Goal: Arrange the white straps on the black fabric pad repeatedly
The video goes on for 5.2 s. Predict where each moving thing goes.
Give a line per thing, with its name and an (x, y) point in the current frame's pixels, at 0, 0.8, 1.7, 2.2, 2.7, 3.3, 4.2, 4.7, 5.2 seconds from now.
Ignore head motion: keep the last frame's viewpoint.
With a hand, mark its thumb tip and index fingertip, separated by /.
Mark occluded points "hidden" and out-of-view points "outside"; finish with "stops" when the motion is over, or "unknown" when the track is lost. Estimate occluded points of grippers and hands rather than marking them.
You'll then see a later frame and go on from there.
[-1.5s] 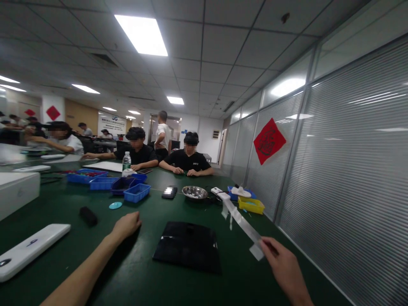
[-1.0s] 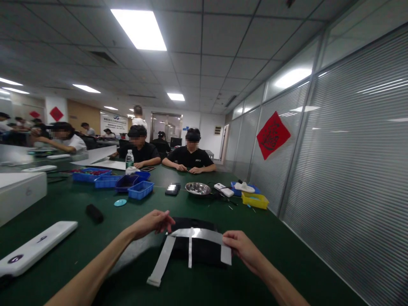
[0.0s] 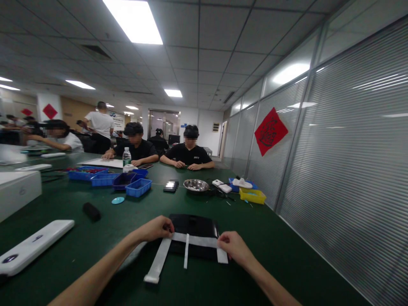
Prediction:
white three-pronged strap: (188, 240) (188, 240) (187, 240) (186, 238) (186, 239) (188, 239) (188, 239) (188, 239) (208, 222)
glossy black pad: (191, 238) (191, 238) (191, 238) (191, 238) (191, 238) (191, 238) (191, 238) (190, 234) (212, 224)
left hand: (172, 236)/(173, 234) (173, 237)/(183, 240) (180, 238)/(184, 241) (177, 239)/(183, 240) (174, 239)/(181, 240) (172, 239)/(177, 238) (164, 238)/(165, 235) (141, 216)/(140, 217) (142, 215)/(141, 217)
right hand: (218, 241)/(216, 244) (217, 243)/(212, 244) (189, 267)/(184, 251) (182, 250)/(185, 242) (185, 252)/(185, 240) (215, 242)/(212, 247) (218, 234)/(214, 235) (195, 222)/(193, 218) (218, 212)/(218, 212)

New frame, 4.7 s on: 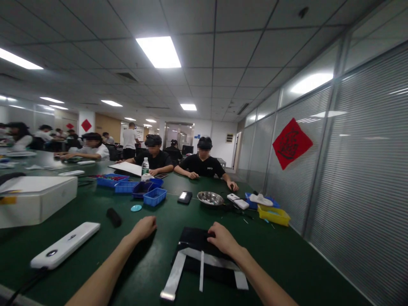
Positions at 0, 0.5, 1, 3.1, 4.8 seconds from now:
white three-pronged strap: (203, 257) (223, 240) (303, 264) (278, 224) (253, 251)
glossy black pad: (205, 252) (229, 244) (322, 278) (291, 263) (274, 244)
right hand: (209, 239)/(207, 235) (235, 231)/(234, 230) (328, 266)/(331, 274) (287, 241)/(280, 232) (286, 229)/(284, 227)

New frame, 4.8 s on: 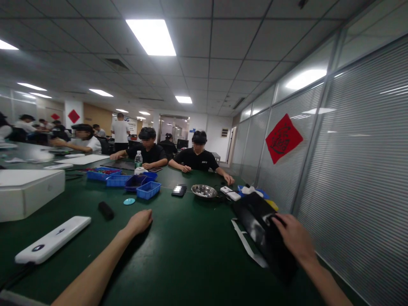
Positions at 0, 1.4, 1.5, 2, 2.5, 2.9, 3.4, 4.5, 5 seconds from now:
white three-pronged strap: (243, 239) (242, 236) (242, 236) (227, 203) (199, 245) stops
glossy black pad: (263, 232) (203, 243) stops
left hand: (151, 217)/(150, 219) (157, 221)/(157, 222) (157, 221)/(156, 222) (163, 213)/(163, 216) (184, 228)/(185, 232) (182, 240)/(186, 238) (183, 244)/(188, 245) (189, 244)/(197, 248) (190, 243)/(197, 248)
right hand: (274, 218)/(273, 217) (253, 259)/(255, 256) (255, 256)/(255, 256) (252, 230)/(247, 233) (231, 250)/(230, 258) (230, 249)/(228, 255) (228, 249)/(226, 252) (201, 257)/(196, 257) (201, 272)/(195, 267)

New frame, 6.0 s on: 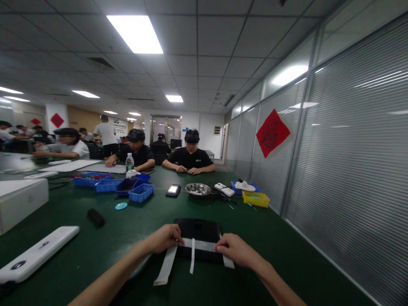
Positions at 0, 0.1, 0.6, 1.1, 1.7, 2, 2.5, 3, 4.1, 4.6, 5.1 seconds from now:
white three-pronged strap: (193, 244) (193, 244) (193, 244) (193, 243) (193, 243) (193, 243) (199, 231) (262, 214) (272, 235) (272, 235) (269, 230)
glossy black pad: (196, 241) (196, 241) (196, 241) (196, 241) (194, 240) (194, 239) (203, 233) (272, 224) (286, 243) stops
left hand: (179, 243)/(184, 246) (177, 244)/(182, 245) (173, 243)/(177, 244) (162, 237)/(164, 239) (148, 223)/(148, 222) stops
right hand: (217, 247)/(215, 252) (218, 247)/(216, 252) (217, 247)/(215, 249) (217, 248)/(214, 251) (204, 229)/(199, 222) (197, 225)/(194, 220) (206, 213)/(206, 210) (280, 218)/(282, 222) (295, 236)/(301, 246) (290, 253)/(295, 253) (292, 241)/(292, 241)

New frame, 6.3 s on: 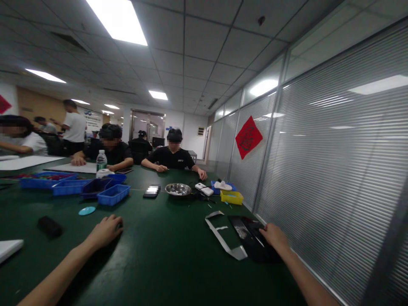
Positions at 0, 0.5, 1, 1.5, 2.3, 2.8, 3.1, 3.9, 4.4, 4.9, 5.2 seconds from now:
white three-pronged strap: (215, 232) (215, 232) (215, 232) (215, 232) (215, 231) (221, 213) (201, 198) (164, 238) (164, 254) stops
glossy black pad: (254, 237) (232, 221) (168, 253) stops
left hand: (122, 228)/(122, 226) (122, 228)/(122, 225) (121, 229)/(122, 225) (121, 229)/(123, 226) (121, 229)/(122, 226) (121, 229)/(122, 226) (121, 228)/(123, 225) (146, 232)/(143, 239) (146, 254)/(133, 263) (145, 260)/(131, 262) (142, 260)/(136, 257)
right hand: (262, 229)/(265, 234) (239, 208)/(238, 208) (171, 233)/(171, 231) (170, 235)/(169, 232) (225, 250)/(229, 247) (238, 233)/(236, 234) (224, 220)/(220, 221) (194, 245)/(192, 248) (196, 254)/(194, 253) stops

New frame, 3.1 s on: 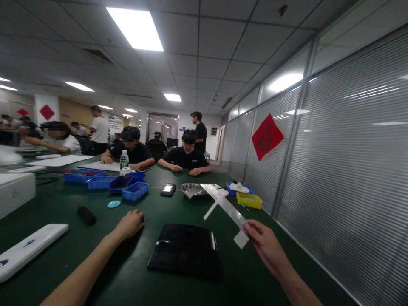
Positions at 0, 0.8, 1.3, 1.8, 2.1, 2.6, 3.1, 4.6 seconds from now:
white three-pronged strap: (219, 199) (183, 236) (182, 251) stops
left hand: (143, 223)/(144, 220) (167, 228)/(164, 234) (167, 249)/(155, 256) (166, 255)/(153, 255) (162, 254)/(157, 251) (164, 255)/(180, 255) (171, 255)/(181, 257) (172, 256)/(184, 253)
right hand: (244, 224)/(239, 224) (212, 246)/(210, 248) (214, 255)/(212, 254) (212, 255)/(211, 253) (212, 256)/(210, 254) (213, 257)/(211, 253) (189, 260)/(178, 258) (204, 254)/(200, 259)

